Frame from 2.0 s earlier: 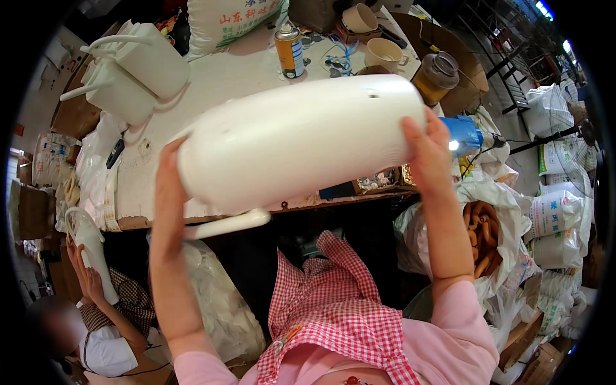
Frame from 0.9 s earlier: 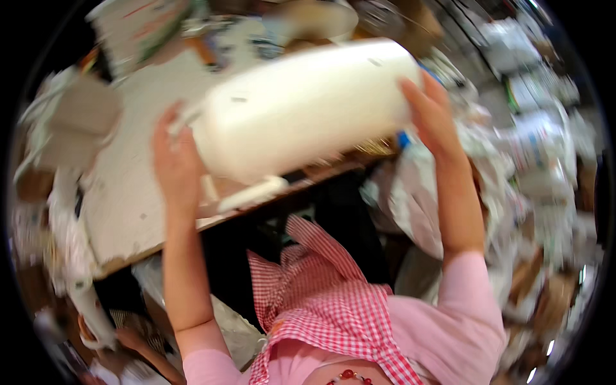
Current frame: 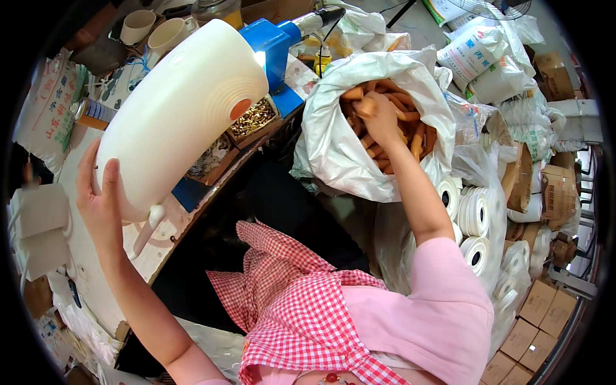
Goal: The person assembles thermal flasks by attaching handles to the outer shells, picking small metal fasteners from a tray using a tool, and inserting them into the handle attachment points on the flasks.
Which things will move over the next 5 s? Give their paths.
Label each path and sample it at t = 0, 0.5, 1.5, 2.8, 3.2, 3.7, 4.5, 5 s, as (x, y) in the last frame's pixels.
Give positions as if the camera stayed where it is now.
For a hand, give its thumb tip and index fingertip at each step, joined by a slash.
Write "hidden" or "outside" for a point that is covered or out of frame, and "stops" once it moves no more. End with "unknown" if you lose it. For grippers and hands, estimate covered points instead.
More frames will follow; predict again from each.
white flask shell: (178, 114) (164, 124) (159, 158) (146, 160) (146, 164) (147, 150) (151, 130) (143, 263)
orange curved handle: (364, 106) (376, 100) (142, 121) (99, 136) (100, 142) (114, 107) (67, 103) (84, 276)
left hand: (109, 160)/(97, 144) (105, 166)/(92, 149) (129, 144)/(111, 131) (131, 151)/(109, 138) (134, 155)/(108, 139) (130, 159)/(101, 144) (61, 141)/(63, 147) (94, 307)/(91, 303)
right hand: (355, 105)/(364, 104) (371, 85)/(385, 84) (98, 124)/(115, 112) (106, 153)/(101, 134) (108, 158)/(101, 137) (101, 76)/(98, 52) (270, 69)/(270, 69) (234, 105)/(236, 103)

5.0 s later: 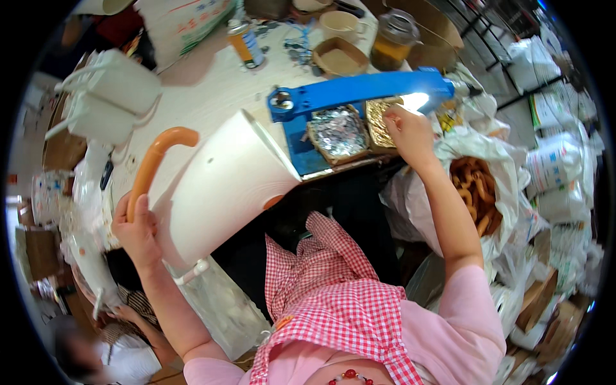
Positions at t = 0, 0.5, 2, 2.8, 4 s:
white flask shell: (223, 191) (233, 197) (237, 198) (212, 171) (252, 123)
orange curved handle: (152, 162) (181, 175) (186, 176) (148, 153) (228, 59)
left hand: (142, 195)/(140, 189) (172, 202)/(163, 196) (175, 206)/(164, 198) (143, 190)/(133, 184) (242, 63)/(227, 64)
right hand: (383, 118)/(383, 117) (289, 80)/(287, 77) (314, 94)/(310, 89) (275, 138)/(270, 133) (307, 95)/(293, 99)

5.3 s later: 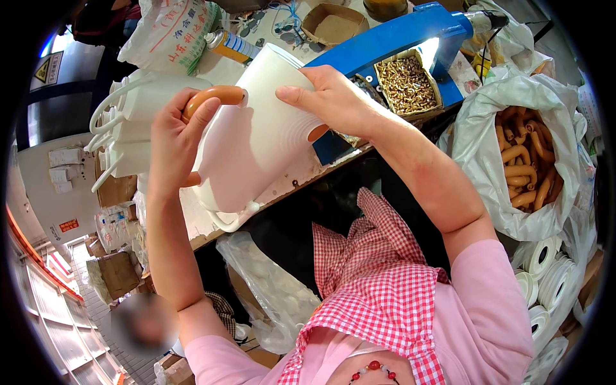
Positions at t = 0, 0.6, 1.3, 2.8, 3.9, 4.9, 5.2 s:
white flask shell: (255, 135) (251, 137) (258, 139) (375, 205) (386, 219) (173, 215) (160, 225)
orange curved handle: (202, 100) (200, 102) (211, 102) (313, 238) (359, 262) (181, 236) (166, 232)
white round flask base cap: hidden hidden hidden hidden (441, 159) (209, 203) (191, 221)
left hand: (214, 98)/(215, 99) (214, 100)/(215, 100) (229, 101)/(217, 107) (324, 263)/(322, 242) (347, 286)/(340, 271) (172, 250)/(168, 246) (167, 235)/(164, 232)
right hand: (279, 90)/(274, 93) (278, 91)/(274, 94) (281, 89)/(276, 92) (529, 248)/(544, 243) (428, 229)/(429, 189) (406, 114)/(387, 135) (400, 132)/(386, 149)

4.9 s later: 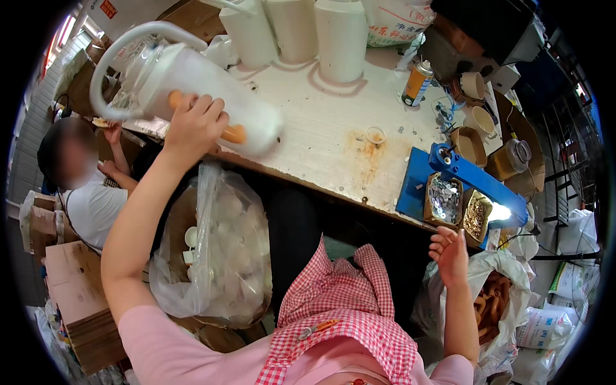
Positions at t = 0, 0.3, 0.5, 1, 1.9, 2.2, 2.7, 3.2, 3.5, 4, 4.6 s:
white flask shell: (212, 101) (183, 91) stops
orange curved handle: (217, 125) (191, 101) (189, 96) stops
white flask shell: (340, 40) (340, 40) (340, 40) (323, 65) (342, 262) (344, 270) (354, 273) (351, 272) (351, 271) (354, 269) (343, 258)
white round flask base cap: (270, 133) (217, 125) stops
left hand: (214, 126)/(217, 119) (198, 108)/(199, 103) (247, 68)/(252, 40) (298, 42)/(284, 29) (301, 240)/(305, 215) (302, 239)/(307, 222) (307, 233)/(311, 222) (305, 238)/(306, 215) (309, 245)/(311, 215) (313, 231)/(312, 213) (283, 206)/(286, 204)
right hand: (462, 229)/(440, 229) (445, 234)/(426, 235) (426, 232)/(411, 233) (380, 217)/(378, 204) (472, 217)/(472, 219) (476, 211)/(476, 209) (456, 143)/(452, 139) (445, 196)/(445, 192) (438, 196)/(439, 194) (459, 152)/(461, 148) (462, 178)/(466, 178)

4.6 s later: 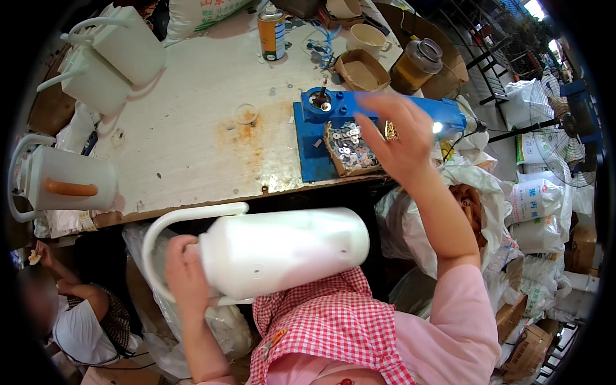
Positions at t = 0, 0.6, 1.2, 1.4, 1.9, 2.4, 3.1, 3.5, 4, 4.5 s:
white flask shell: (284, 250) (228, 137) (359, 107) (357, 107) (373, 110) (373, 116) (374, 111) (371, 102) (374, 121) (375, 114)
orange curved handle: hidden hidden hidden hidden hidden hidden (484, 233) (456, 216) (394, 263) (420, 214)
left hand: (187, 248)/(191, 243) (95, 182)/(109, 162) (250, 96)/(262, 94) (249, 97)/(260, 95) (297, 80)/(289, 53) (319, 84)/(312, 58) (320, 84)/(318, 61) (328, 88)/(318, 57) (364, 104)/(344, 75) (355, 101)/(337, 66)
right hand: (362, 121)/(367, 118) (319, 106)/(311, 89) (449, 109)/(440, 95) (449, 110)/(440, 96) (443, 109)/(435, 99) (443, 221)/(443, 215) (472, 238)/(476, 236) (453, 210)/(464, 182) (396, 264)/(395, 258) (410, 218)/(409, 198)

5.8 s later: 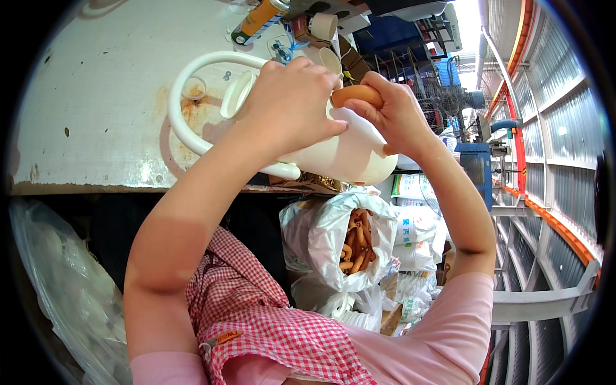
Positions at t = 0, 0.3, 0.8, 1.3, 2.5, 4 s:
white flask shell: (337, 146) (340, 144) (344, 148) (332, 135) (160, 175) (204, 192)
orange curved handle: (361, 95) (360, 96) (356, 94) (377, 93) (120, 106) (157, 140)
left hand: (335, 121)/(328, 86) (334, 119)/(329, 84) (333, 122)/(329, 86) (349, 114)/(345, 85) (82, 140)/(74, 136) (124, 171)/(98, 153)
right hand: (345, 104)/(359, 94) (342, 107)/(359, 93) (340, 103)/(356, 93) (388, 143)/(380, 140) (310, 168)/(309, 168) (315, 102)/(320, 91)

